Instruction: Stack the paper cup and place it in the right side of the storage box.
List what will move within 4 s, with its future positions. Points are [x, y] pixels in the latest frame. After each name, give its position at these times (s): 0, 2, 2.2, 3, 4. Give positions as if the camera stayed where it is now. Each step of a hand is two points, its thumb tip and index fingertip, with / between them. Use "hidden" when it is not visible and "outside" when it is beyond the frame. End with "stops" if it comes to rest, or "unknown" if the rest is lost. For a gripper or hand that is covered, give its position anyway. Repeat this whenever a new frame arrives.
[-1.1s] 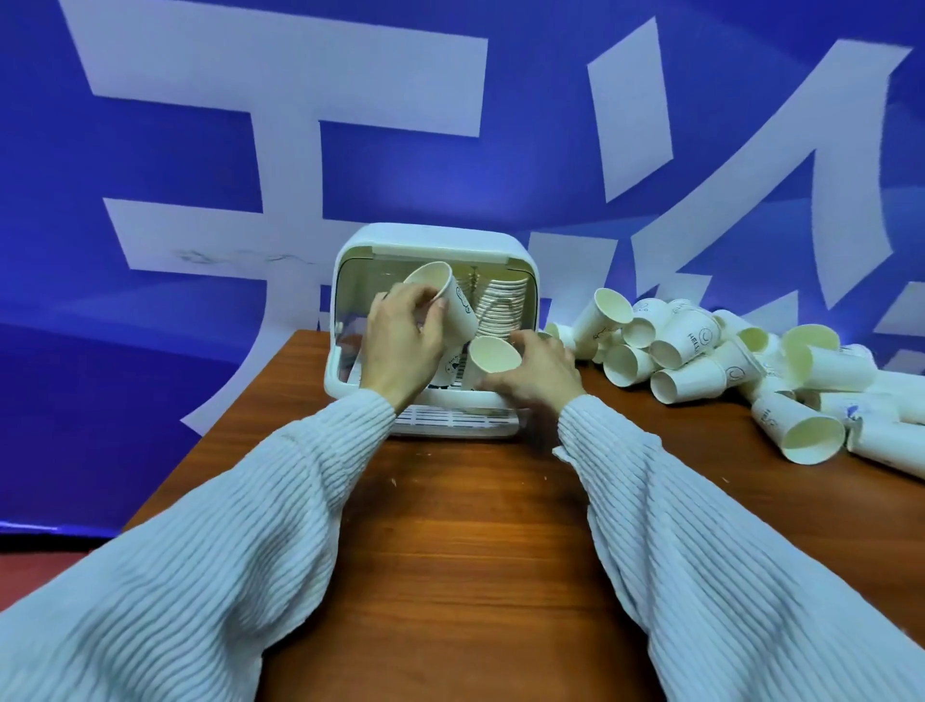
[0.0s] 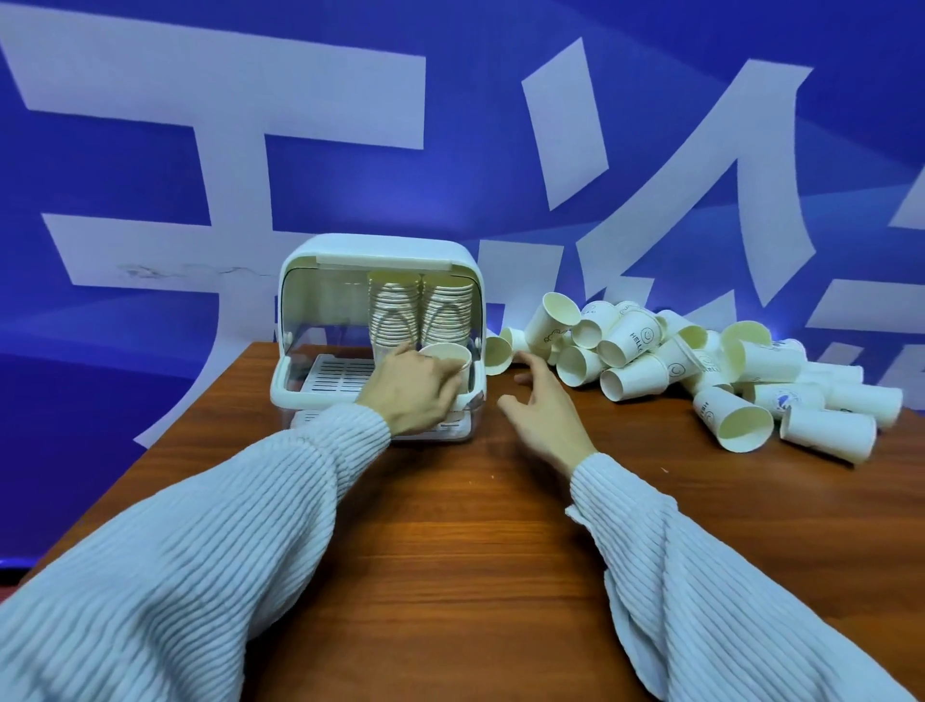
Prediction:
white paper cup with smiley: [730, 418] [608, 443] [607, 438] [358, 297] [407, 316]
white paper cup with smiley: [828, 433] [796, 421] [782, 427] [455, 311] [428, 364]
left hand: [458, 374]/[456, 373] [636, 453]/[605, 395] [639, 447]/[609, 391] [386, 278]/[331, 265] [422, 320]/[376, 280]
right hand: [501, 398]/[516, 352] [787, 429]/[782, 411] [795, 444]/[779, 427] [495, 313]/[486, 297] [453, 368]/[449, 352]

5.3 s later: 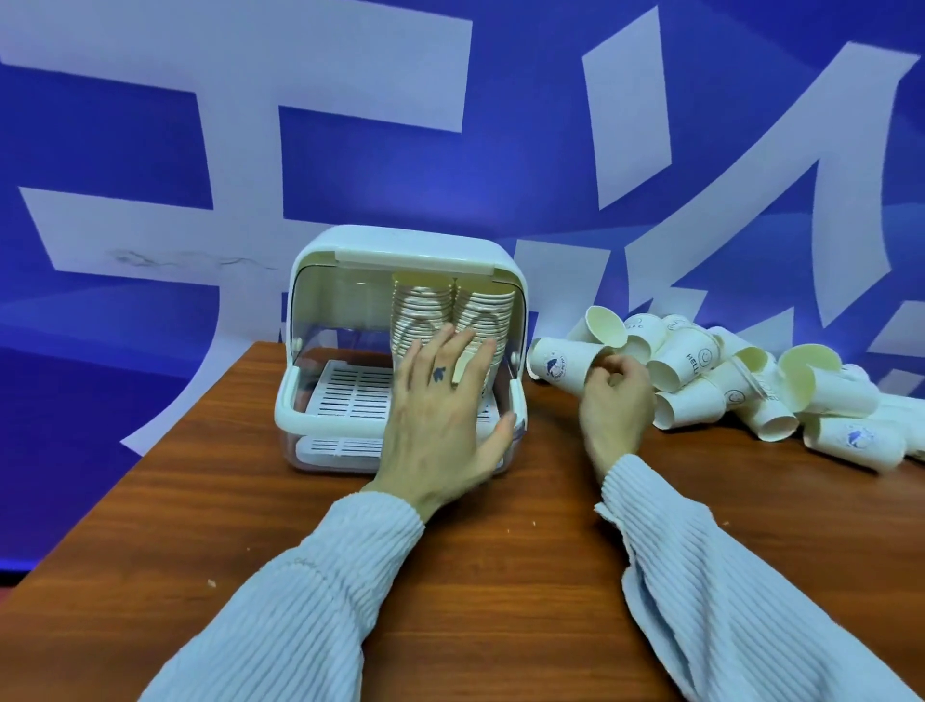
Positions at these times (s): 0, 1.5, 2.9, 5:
white paper cup with blue logo: [568, 365] [432, 386] hidden hidden
white paper cup with dark print: [597, 330] [483, 317] hidden hidden
white paper cup with percent sign: [684, 359] [684, 359] [684, 359] [627, 470]
left hand: [513, 412]/[489, 339] [473, 403]/[400, 367] [579, 429]/[572, 373] [670, 513]/[644, 433]
right hand: [607, 367]/[596, 365] [504, 339]/[493, 322] [599, 393]/[604, 367] [769, 427]/[772, 408]

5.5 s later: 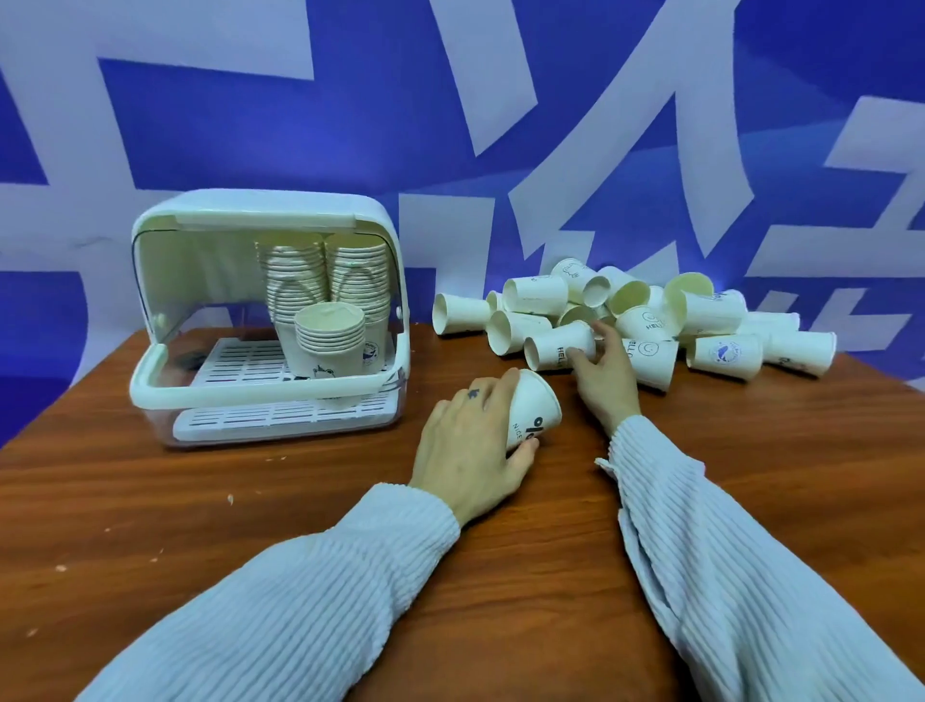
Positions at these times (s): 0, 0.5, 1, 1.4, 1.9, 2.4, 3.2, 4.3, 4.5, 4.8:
white paper cup with percent sign: [529, 408] [470, 351] [201, 257] [247, 266] [322, 264] hidden hidden hidden hidden hidden
white paper cup with lettering: [559, 346] [535, 308] [304, 280] [316, 321] hidden hidden hidden hidden hidden hidden
white paper cup with smiley: [650, 362] [650, 362] [650, 362] [650, 362] [650, 362] [606, 377] [489, 391] [292, 237] [340, 310] hidden
left hand: [536, 431]/[513, 361] [488, 368]/[436, 302] [242, 261]/[109, 232] [272, 272]/[191, 253] [339, 283]/[289, 227] [436, 363]/[418, 311] [457, 433]/[460, 343] [338, 253]/[270, 199] [370, 306]/[323, 273] [374, 307]/[340, 274]
right hand: [568, 350]/[588, 324] [570, 315]/[566, 306] [348, 286]/[336, 276] [329, 343]/[318, 319] [322, 347]/[360, 280] [610, 363]/[659, 336] [531, 374]/[532, 387] [350, 291]/[366, 260] [381, 322]/[390, 293] [453, 337]/[460, 317]

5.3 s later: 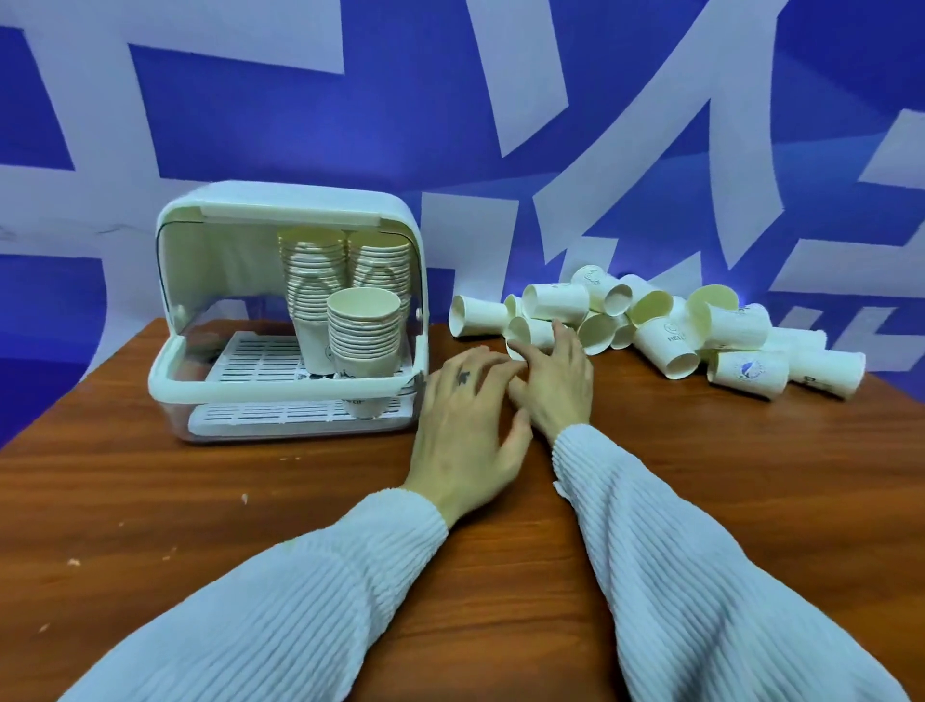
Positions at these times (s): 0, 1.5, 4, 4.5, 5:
white paper cup with dark print: [533, 337] [454, 378] hidden hidden hidden
white paper cup with dark print: [556, 301] [544, 336] hidden hidden hidden
white paper cup with blue logo: [477, 317] [477, 317] [491, 338] [485, 360] [477, 387]
left hand: [521, 412]/[516, 367] [487, 378]/[423, 297] [466, 406]/[463, 340] unknown
right hand: [511, 369]/[512, 342] [560, 347]/[551, 361] [526, 310]/[499, 334] unknown

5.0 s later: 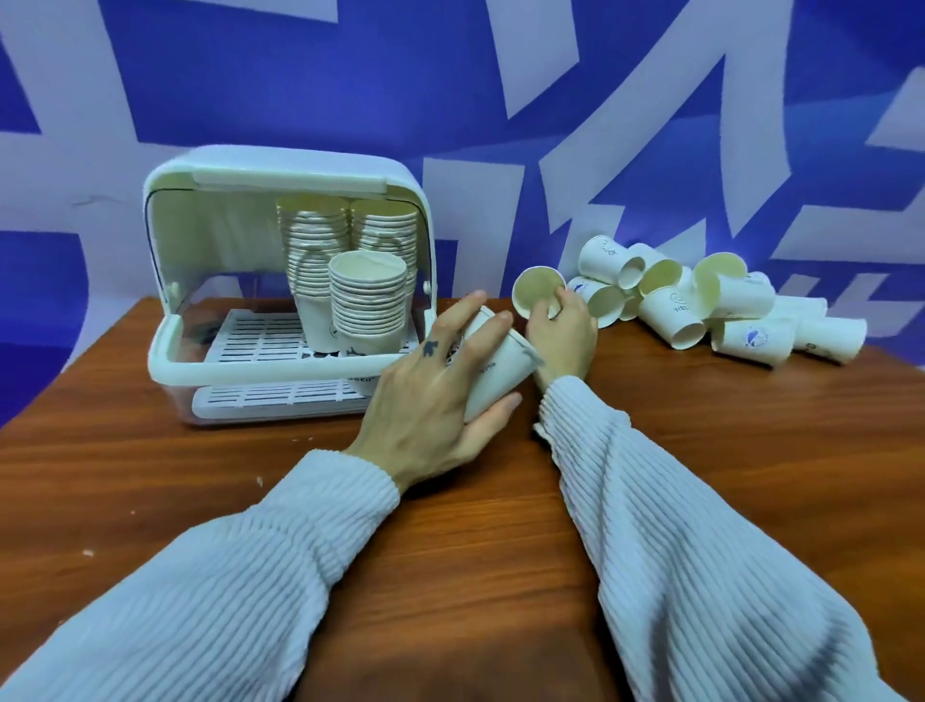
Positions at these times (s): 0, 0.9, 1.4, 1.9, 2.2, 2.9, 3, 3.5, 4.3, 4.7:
white paper cup with blue logo: [491, 362] [243, 206] [337, 207] [364, 273] hidden hidden hidden hidden hidden hidden
white paper cup: [539, 292] [367, 261] hidden hidden hidden hidden hidden hidden hidden hidden
white paper cup with blue logo: [753, 340] [753, 340] [753, 340] [753, 340] [753, 340] [765, 335] [760, 337] [720, 364] [666, 391] [567, 309]
white paper cup with dark print: [739, 297] [739, 297] [739, 297] [739, 297] [739, 297] [739, 297] [739, 297] [739, 297] [730, 369] [635, 346]
left hand: [518, 393]/[507, 309] [298, 208]/[192, 174] [365, 201]/[313, 165] [356, 249]/[353, 239] [424, 269]/[407, 227] [702, 407]/[697, 367] [699, 406]/[695, 364] [703, 417]/[690, 352] [689, 422]/[659, 338] [604, 327]/[526, 246]
right hand: [546, 299]/[554, 283] [403, 246]/[390, 240] [387, 248]/[355, 262] [403, 249]/[366, 271] [461, 265]/[432, 277] [732, 341]/[757, 316] [757, 333]/[806, 315] [767, 352]/[753, 359] [718, 394]/[756, 353] [637, 334]/[683, 284]

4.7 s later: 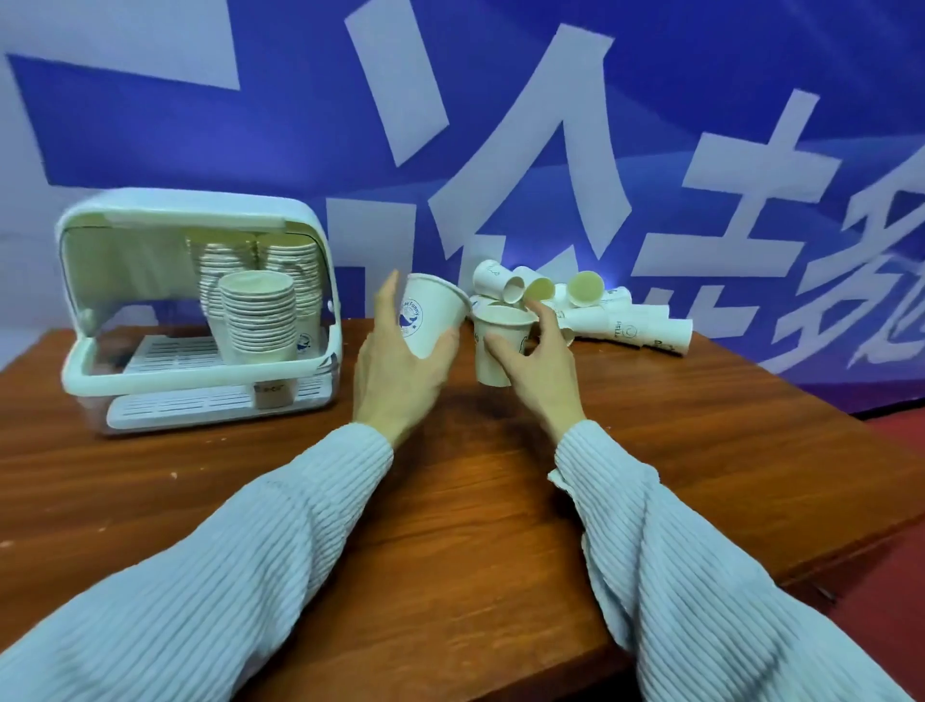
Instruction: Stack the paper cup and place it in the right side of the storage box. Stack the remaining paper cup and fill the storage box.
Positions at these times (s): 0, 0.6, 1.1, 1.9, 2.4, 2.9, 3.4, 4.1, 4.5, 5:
stack of paper cups with Bear print: [262, 333] [262, 333] [262, 335] [258, 317] [257, 315] [142, 300] [165, 303] stops
white paper cup with blue logo: [431, 314] [108, 274] [156, 212] hidden hidden hidden hidden hidden hidden hidden
white paper cup with dark print: [502, 344] [260, 249] [270, 292] hidden hidden hidden hidden hidden hidden hidden
left hand: [452, 324]/[391, 267] [179, 294]/[64, 241] [213, 230]/[127, 177] [279, 320]/[191, 238] [282, 330]/[198, 250] [184, 304]/[67, 245] [186, 296]/[106, 261] [308, 326]/[315, 313] [478, 364]/[479, 350] [493, 374]/[492, 353]
right hand: [488, 331]/[524, 293] [233, 262]/[269, 213] [226, 321]/[261, 265] [245, 345]/[262, 284] [265, 358]/[279, 279] [248, 385]/[255, 303] [243, 387]/[245, 331] [324, 342]/[312, 340] [501, 347]/[498, 333] [554, 328]/[573, 330]

